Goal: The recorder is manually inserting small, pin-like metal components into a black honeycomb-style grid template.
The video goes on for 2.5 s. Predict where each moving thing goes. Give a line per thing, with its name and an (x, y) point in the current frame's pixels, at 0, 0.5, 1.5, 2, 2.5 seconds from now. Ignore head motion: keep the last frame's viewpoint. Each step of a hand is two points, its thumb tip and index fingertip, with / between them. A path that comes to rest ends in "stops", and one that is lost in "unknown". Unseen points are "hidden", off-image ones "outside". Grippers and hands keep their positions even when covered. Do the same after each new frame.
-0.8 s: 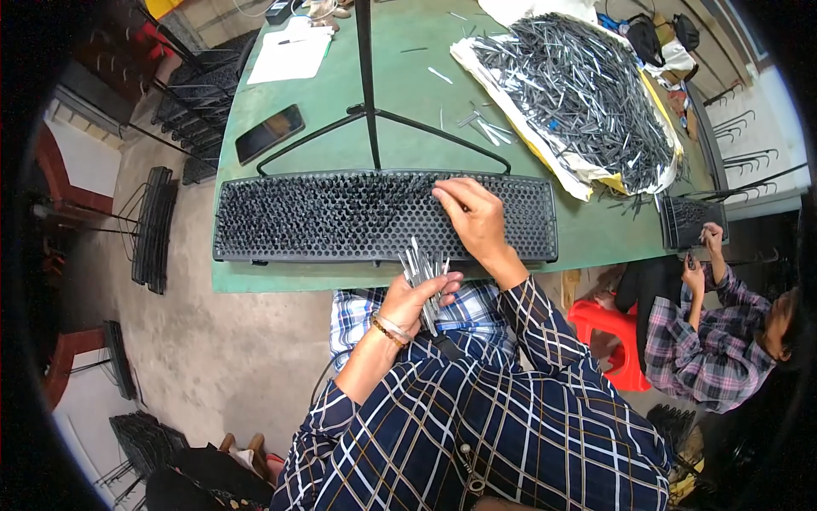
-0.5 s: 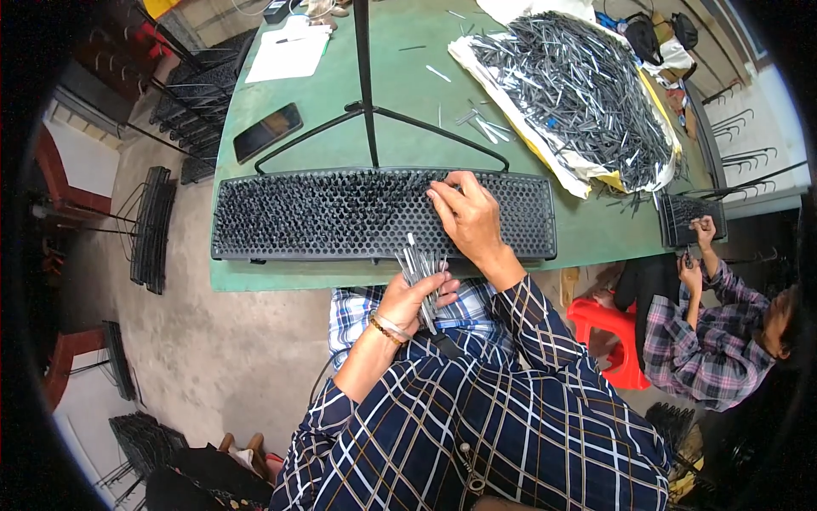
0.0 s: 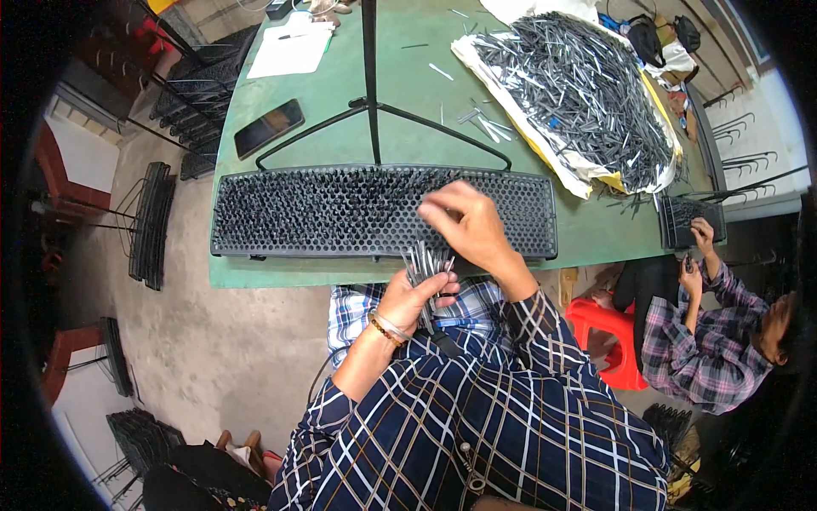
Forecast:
right hand: (432, 209)/(434, 201) (419, 211)/(420, 214) (416, 187)/(413, 184) stops

